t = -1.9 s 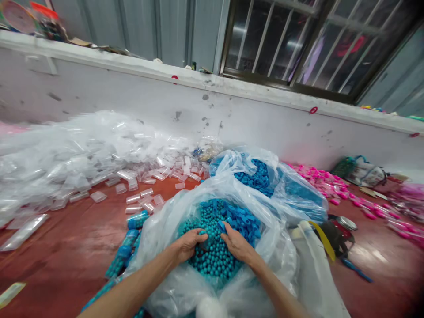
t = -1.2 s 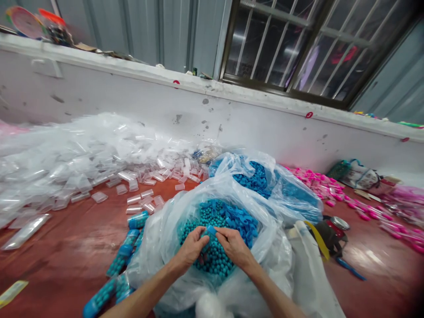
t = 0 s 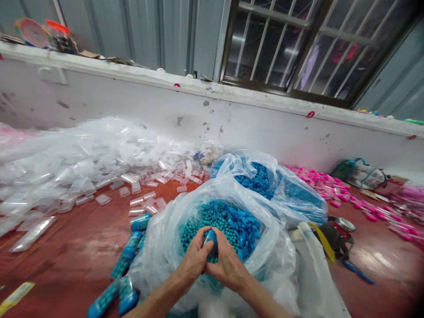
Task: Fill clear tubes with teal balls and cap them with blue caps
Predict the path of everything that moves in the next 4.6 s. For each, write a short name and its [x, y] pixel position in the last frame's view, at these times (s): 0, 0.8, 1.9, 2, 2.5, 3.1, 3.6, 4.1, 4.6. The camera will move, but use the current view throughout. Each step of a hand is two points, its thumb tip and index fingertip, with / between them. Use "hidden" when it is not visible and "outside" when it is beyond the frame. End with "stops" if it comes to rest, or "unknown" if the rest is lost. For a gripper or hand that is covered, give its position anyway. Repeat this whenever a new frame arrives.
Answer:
clear tube of teal balls: [210, 245] hidden [87, 238] stops
clear tube of teal balls: hidden hidden hidden [214, 246] [212, 237] [211, 238] [210, 240] stops
blue cap: [211, 236] hidden [99, 235] stops
blue cap: hidden hidden hidden hidden [227, 222] [217, 230] [214, 231] [211, 237] [208, 234]
left hand: [215, 242]/[214, 231] [126, 233]/[127, 217] unknown
right hand: [204, 265]/[207, 231] [200, 228]/[201, 219] [222, 212]/[220, 216] [227, 212]/[224, 214] [230, 229]/[226, 230] [223, 231]/[217, 232] [220, 233]/[214, 234] [221, 241]/[216, 236] [207, 267]/[208, 228]

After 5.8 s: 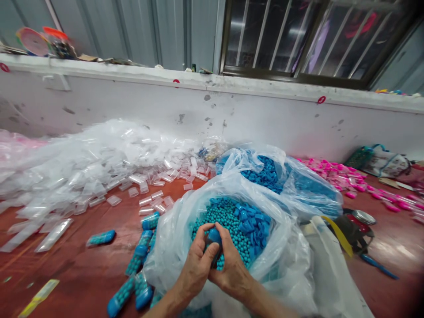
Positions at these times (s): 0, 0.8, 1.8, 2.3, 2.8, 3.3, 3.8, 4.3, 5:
clear tube of teal balls: [213, 245] hidden [77, 267] stops
clear tube of teal balls: hidden hidden hidden [218, 255] [216, 246] [214, 246] [215, 243] [214, 244] [213, 238]
blue cap: [214, 235] hidden [81, 258] stops
left hand: [218, 242]/[215, 229] [164, 242]/[165, 230] [207, 268]/[214, 258] [226, 251]/[226, 239] [223, 244]/[219, 235] [217, 248]/[216, 243] [221, 239]/[216, 237] [220, 242]/[218, 229] [217, 235]/[215, 229]
right hand: [208, 265]/[215, 227] [198, 230]/[202, 220] [246, 265]/[237, 249] [235, 241]/[231, 230] [237, 234]/[236, 235] [226, 241]/[224, 240] [225, 236]/[219, 243] [225, 239]/[227, 252] [224, 230]/[219, 220]

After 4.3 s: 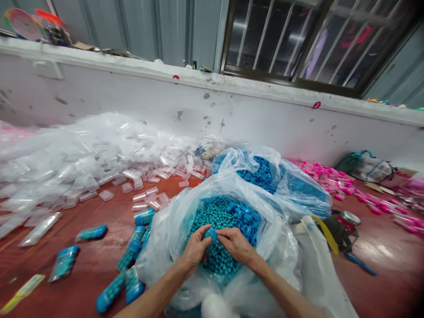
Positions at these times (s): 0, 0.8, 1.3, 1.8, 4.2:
left hand: [214, 238]/[212, 226] [212, 232]/[210, 225] [214, 232]/[210, 220] [215, 233]/[213, 232] [163, 210]/[163, 199]
right hand: [219, 236]/[221, 248] [218, 227]/[214, 216] [207, 266]/[209, 222] [208, 260]/[207, 230] unknown

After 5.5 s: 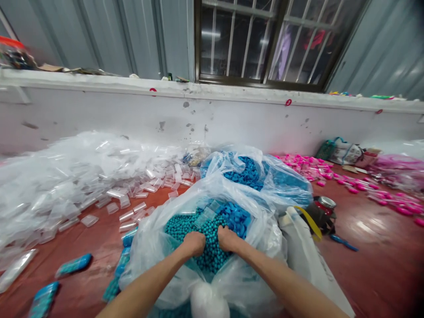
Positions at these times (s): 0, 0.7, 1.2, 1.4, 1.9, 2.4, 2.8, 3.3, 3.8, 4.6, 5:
clear tube of teal balls: hidden [200, 241] [195, 250] [196, 250] [195, 247] [197, 244] [196, 248] [199, 250] [199, 251] [127, 271] [87, 281]
blue cap: hidden hidden hidden [226, 221] [203, 239] [200, 236] [198, 240] [201, 244] [197, 241] [130, 269] [91, 286]
right hand: [223, 243]/[220, 233] [223, 233]/[217, 228] [221, 233]/[218, 228] [226, 228]/[221, 227] [205, 238]/[200, 238] [202, 237]/[196, 242] [199, 241]/[197, 252] [203, 236]/[201, 230] [191, 271]/[191, 233] [204, 234]/[199, 226] [210, 251]/[207, 248]

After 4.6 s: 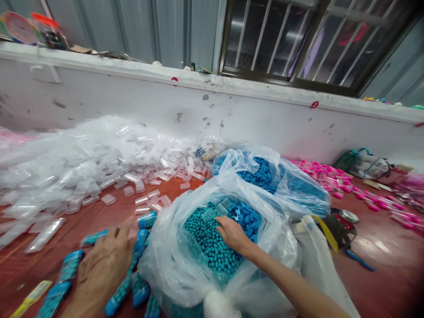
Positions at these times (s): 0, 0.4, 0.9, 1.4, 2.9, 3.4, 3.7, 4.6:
clear tube of teal balls: [143, 251] [109, 254] stops
clear tube of teal balls: [208, 215] [209, 215] hidden hidden [212, 242] stops
blue cap: [146, 250] [111, 259] stops
blue cap: hidden hidden hidden hidden [220, 228] [215, 231] [214, 235] [211, 233]
left hand: [139, 235]/[142, 225] [210, 220]/[209, 211] [195, 252]/[201, 237] unknown
right hand: [217, 228]/[212, 220] [223, 246]/[219, 243] [224, 252]/[225, 231] [220, 234]/[214, 227] [223, 233]/[218, 224] [221, 232]/[213, 234] [220, 236]/[214, 241] [208, 256]/[210, 224]

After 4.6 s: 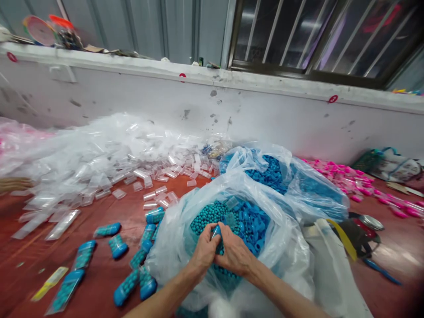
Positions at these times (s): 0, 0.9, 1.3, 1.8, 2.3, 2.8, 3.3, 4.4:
clear tube of teal balls: [217, 240] [155, 229] [124, 223] stops
blue cap: [217, 231] [155, 229] [123, 228] stops
left hand: [223, 235]/[222, 225] [152, 233]/[157, 223] [220, 213]/[222, 211] [231, 225]/[234, 220] [219, 229]/[225, 219] [218, 235]/[219, 226] [203, 223]/[207, 222] [228, 225]/[226, 220]
right hand: [214, 254]/[216, 223] [229, 220]/[230, 217] [228, 228]/[224, 224] [245, 242]/[241, 235] [236, 235]/[236, 232] [235, 237]/[236, 231] [227, 221]/[222, 218] [228, 223]/[221, 223]

